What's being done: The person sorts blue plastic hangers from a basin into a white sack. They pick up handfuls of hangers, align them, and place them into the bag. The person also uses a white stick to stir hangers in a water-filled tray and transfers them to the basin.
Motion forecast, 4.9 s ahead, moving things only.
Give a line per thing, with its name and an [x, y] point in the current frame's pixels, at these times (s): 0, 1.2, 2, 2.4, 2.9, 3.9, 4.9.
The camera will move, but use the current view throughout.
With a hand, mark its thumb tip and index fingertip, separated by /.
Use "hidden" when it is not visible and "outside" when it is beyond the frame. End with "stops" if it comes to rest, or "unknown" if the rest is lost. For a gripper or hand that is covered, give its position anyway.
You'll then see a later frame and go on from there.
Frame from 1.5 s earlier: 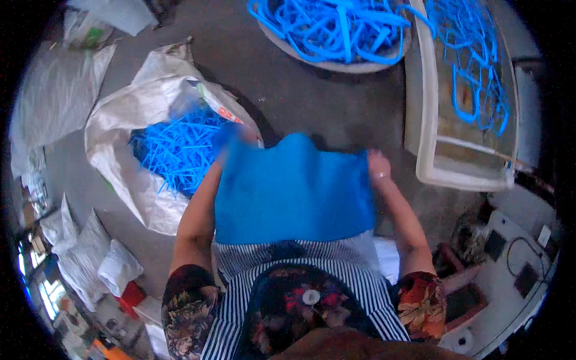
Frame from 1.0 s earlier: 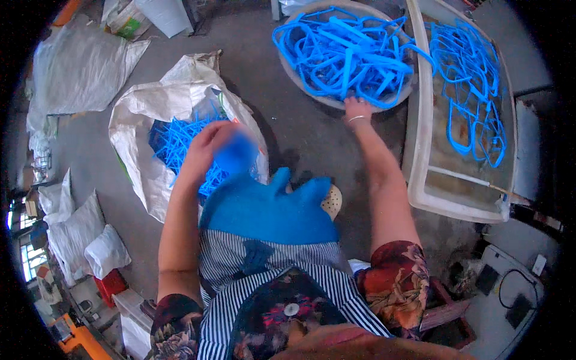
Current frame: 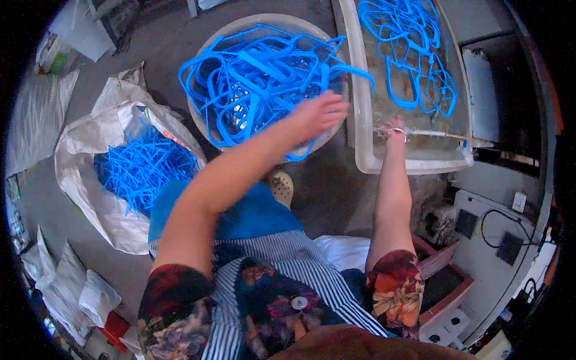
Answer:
white stick with wooden tip: [436, 134] [436, 134] [417, 124] [435, 126] [433, 93] [412, 111] [439, 197]
left hand: [331, 93]/[342, 99] [390, 92]/[386, 93] [192, 102]/[200, 101] [213, 99]/[222, 99] [225, 118]/[231, 117] [238, 110]/[244, 110] [221, 118]/[230, 117]
right hand: [399, 115]/[393, 113] [406, 110]/[415, 105] [405, 118]/[401, 116] [432, 121]/[428, 120] [429, 79]/[427, 80] [407, 117]/[404, 108] [430, 203]/[435, 192]

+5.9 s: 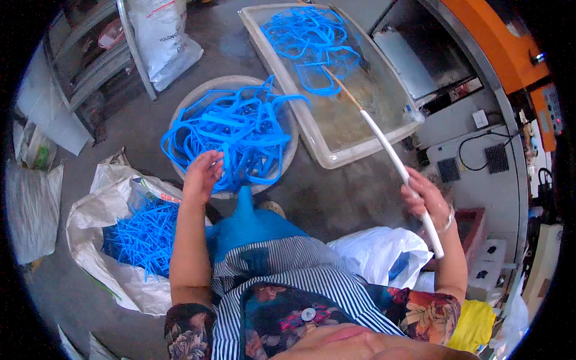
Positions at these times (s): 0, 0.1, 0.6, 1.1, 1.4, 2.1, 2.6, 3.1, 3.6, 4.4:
white stick with wooden tip: [392, 155] [393, 166] [338, 101] [411, 165] [405, 140] [386, 134] stops
bunch of blue plastic hangers: hidden hidden hidden hidden hidden hidden hidden [208, 155] [168, 172] [186, 175]
left hand: [209, 154]/[214, 153] [214, 152]/[219, 151] [211, 153]/[214, 152] [215, 155]/[219, 154] [199, 162]/[204, 161] [228, 174]/[217, 164] [214, 176]/[208, 165] [208, 161]/[207, 166] [179, 180]/[174, 180] [200, 174]/[187, 171]
right hand: [412, 181]/[402, 171] [412, 190]/[402, 179] [336, 100]/[332, 98] [407, 184]/[412, 172] [389, 154]/[395, 151] [341, 135]/[343, 125] [244, 148]/[236, 136] [222, 143]/[223, 134] [223, 149]/[221, 140] [233, 202]/[228, 203]

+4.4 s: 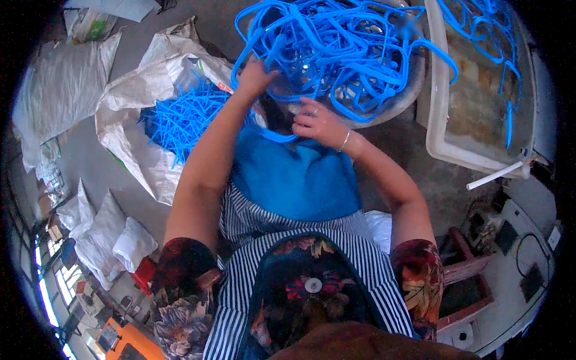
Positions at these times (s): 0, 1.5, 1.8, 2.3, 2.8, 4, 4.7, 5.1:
bunch of blue plastic hangers: [261, 67] [300, 36] [283, 50] [249, 44] [211, 72] [288, 65] [282, 61] [284, 59]
left hand: [278, 73]/[263, 63] [297, 38]/[300, 22] [298, 37]/[296, 42] [261, 38]/[258, 39] [212, 78]/[205, 70] [293, 60]/[298, 56] [256, 78]/[253, 73] [256, 45]/[278, 52]
right hand: [306, 128]/[299, 127] [327, 78]/[333, 62] [321, 91]/[315, 78] [357, 57]/[348, 34] [365, 22]/[372, 20] [362, 52]/[353, 38] [383, 49]/[376, 33] [358, 62]/[361, 50]

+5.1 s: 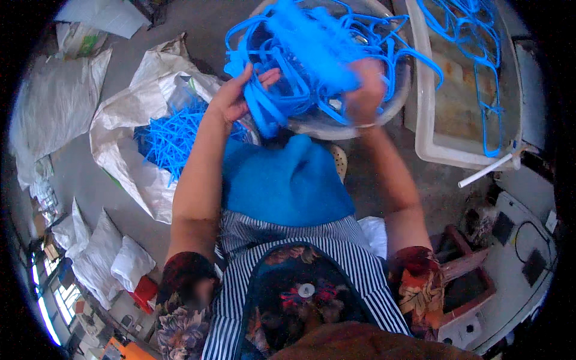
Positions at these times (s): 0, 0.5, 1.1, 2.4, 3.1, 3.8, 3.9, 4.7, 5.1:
bunch of blue plastic hangers: [275, 76] [257, 80] [281, 81] [263, 77] [262, 85] [230, 75] [242, 77] [239, 86] [245, 83]
left hand: [247, 64]/[267, 69] [233, 64]/[244, 60] [277, 79]/[285, 76] [267, 80]/[271, 62] [253, 62]/[263, 66] [203, 59]/[214, 55] [211, 59]/[224, 56] [231, 67]/[236, 63] [243, 71]/[247, 65]
right hand: [345, 75]/[347, 64] [360, 77]/[365, 60] [292, 84]/[295, 75] [317, 68]/[337, 64] [389, 51]/[377, 47] [357, 89]/[367, 81] [344, 92]/[350, 84] [345, 74]/[339, 81] [320, 92]/[322, 95]

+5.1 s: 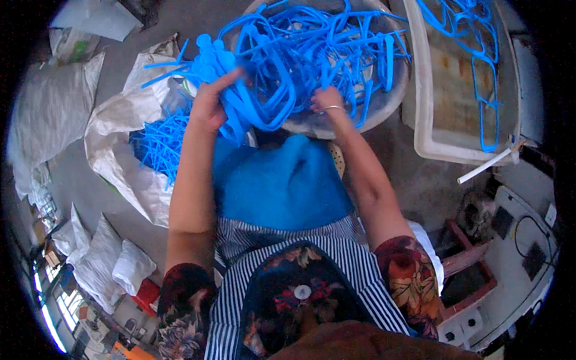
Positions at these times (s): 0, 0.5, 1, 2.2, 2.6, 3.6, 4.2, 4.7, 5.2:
bunch of blue plastic hangers: [239, 85] [267, 89] [282, 95] [223, 114] [223, 112] [221, 116] [250, 86] [277, 84] [265, 88]
left hand: [236, 73]/[240, 67] [283, 81]/[287, 74] [279, 85]/[288, 80] [216, 163]/[223, 117] [205, 177]/[217, 126] [227, 170]/[229, 122] [253, 84]/[252, 77] [260, 64]/[281, 67] [239, 81]/[270, 70]
right hand: [316, 90]/[318, 93] [321, 74]/[320, 71] [286, 92]/[311, 72] [351, 64]/[343, 57] [305, 84]/[298, 62] [349, 43]/[357, 37] [334, 114]/[344, 100] [288, 135]/[293, 117] [288, 135]/[289, 122]

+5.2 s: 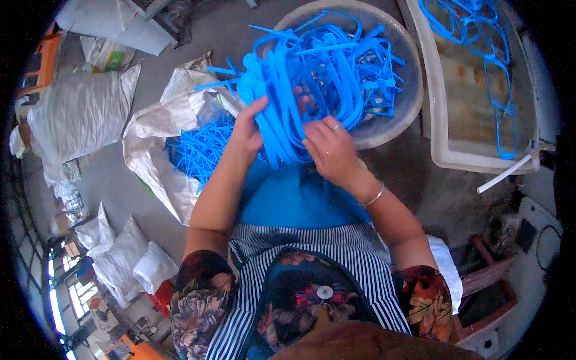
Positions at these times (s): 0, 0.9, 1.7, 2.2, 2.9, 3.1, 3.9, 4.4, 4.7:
bunch of blue plastic hangers: [286, 101] [187, 188] [160, 226] [180, 227] [202, 188] [200, 187] [209, 211] [207, 207] [205, 204]
left hand: [264, 94]/[292, 86] [176, 202]/[190, 175] [155, 257]/[154, 230] [173, 246]/[179, 221] [191, 192]/[201, 168] [198, 193]/[206, 171] [212, 228]/[212, 202] [218, 223]/[216, 193] [218, 222]/[212, 190]
right hand: [306, 141]/[307, 131] [200, 215]/[215, 190] [234, 133]/[219, 106] [289, 32]/[297, 23] [214, 185]/[217, 167] [212, 193]/[213, 176] [239, 128]/[238, 118] [209, 176]/[193, 179] [198, 172]/[197, 169]

